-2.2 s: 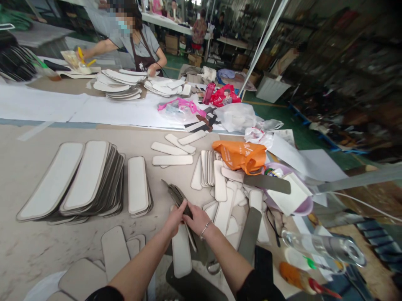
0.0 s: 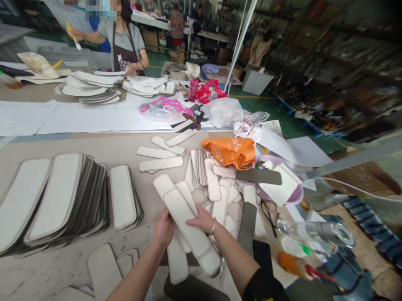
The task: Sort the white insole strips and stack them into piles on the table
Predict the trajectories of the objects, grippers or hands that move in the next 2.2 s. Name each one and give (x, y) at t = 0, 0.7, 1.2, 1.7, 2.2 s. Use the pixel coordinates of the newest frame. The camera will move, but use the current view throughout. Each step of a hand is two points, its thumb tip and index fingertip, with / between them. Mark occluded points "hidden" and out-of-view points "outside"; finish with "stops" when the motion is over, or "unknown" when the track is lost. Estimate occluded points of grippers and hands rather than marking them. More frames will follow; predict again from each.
bunch of white insole strips: (187, 224) (175, 201) (185, 200) (193, 195) (170, 218)
left hand: (170, 208)/(172, 205) (169, 205)/(168, 204) (190, 207)/(187, 195) (192, 200)/(187, 190) (164, 195)/(165, 194)
right hand: (188, 221)/(189, 207) (189, 218)/(186, 199) unknown

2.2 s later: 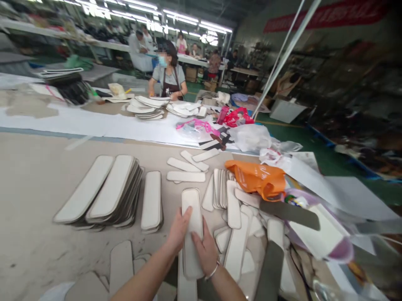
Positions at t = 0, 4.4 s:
bunch of white insole strips: (192, 232) (149, 192)
left hand: (191, 207)/(191, 206) (186, 241)/(188, 239)
right hand: (195, 233)/(201, 216) (184, 257)/(194, 241)

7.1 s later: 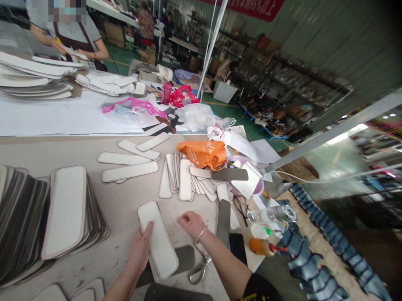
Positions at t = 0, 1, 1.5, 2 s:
bunch of white insole strips: (158, 239) (155, 238) (133, 232) (147, 236)
white insole strip: hidden (182, 209) (144, 242) hidden
left hand: (153, 224)/(152, 222) (144, 223)/(146, 220) (126, 225)/(135, 222) (130, 223)/(134, 218)
right hand: (180, 219)/(183, 220) (198, 208)/(191, 203) (148, 221)/(146, 211) (140, 240)/(151, 209)

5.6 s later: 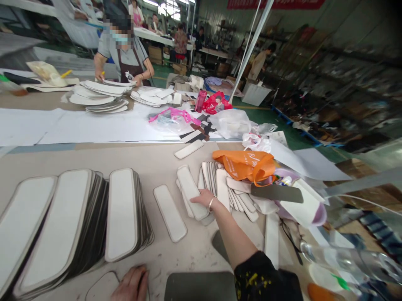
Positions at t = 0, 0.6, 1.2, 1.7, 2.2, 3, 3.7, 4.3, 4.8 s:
bunch of white insole strips: (192, 194) (166, 218) (179, 218) (206, 255) (190, 300) outside (147, 259) (120, 215) (117, 215)
left hand: (146, 277)/(144, 271) (145, 277)/(145, 273) (144, 278)/(145, 273) (143, 274)/(146, 273) (183, 273)/(183, 259) (201, 283)/(198, 271) (114, 263)/(98, 237) (92, 232)/(103, 219) (93, 231)/(103, 218)
right hand: (189, 202)/(190, 198) (175, 227)/(175, 211) (182, 223)/(184, 221) (201, 235)/(198, 230) (190, 289)/(185, 269) (194, 250)/(191, 250) (152, 242)/(148, 220) (129, 203)/(128, 198) (125, 198)/(136, 186)

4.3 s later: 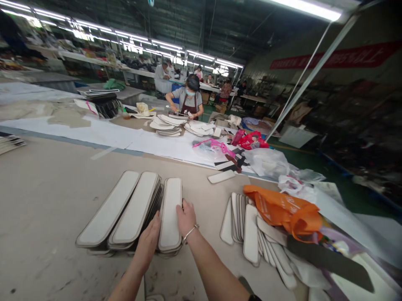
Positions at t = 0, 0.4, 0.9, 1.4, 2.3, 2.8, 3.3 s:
white insole strip: (222, 176) (222, 176) (222, 176) (222, 176) (222, 176) (222, 177) (200, 183)
left hand: (157, 218)/(158, 212) (158, 217)/(159, 212) (155, 249)/(154, 225) (147, 221)/(148, 203) unknown
right hand: (178, 206)/(176, 202) (178, 201)/(182, 195) (166, 220)/(175, 199) (147, 225)/(158, 202) (201, 194)/(206, 186) (211, 182)/(212, 180) (207, 188)/(203, 178)

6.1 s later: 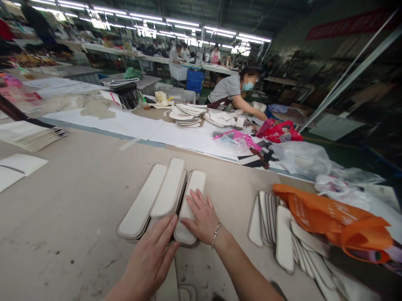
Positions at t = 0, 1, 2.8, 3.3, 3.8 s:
white insole strip: (169, 186) (169, 186) hidden hidden (103, 221)
left hand: (176, 248)/(179, 222) (132, 171)/(129, 170) unknown
right hand: (183, 219)/(187, 195) (212, 199)/(219, 191) (172, 216)/(174, 190) (165, 226)/(167, 199) (202, 203)/(211, 187)

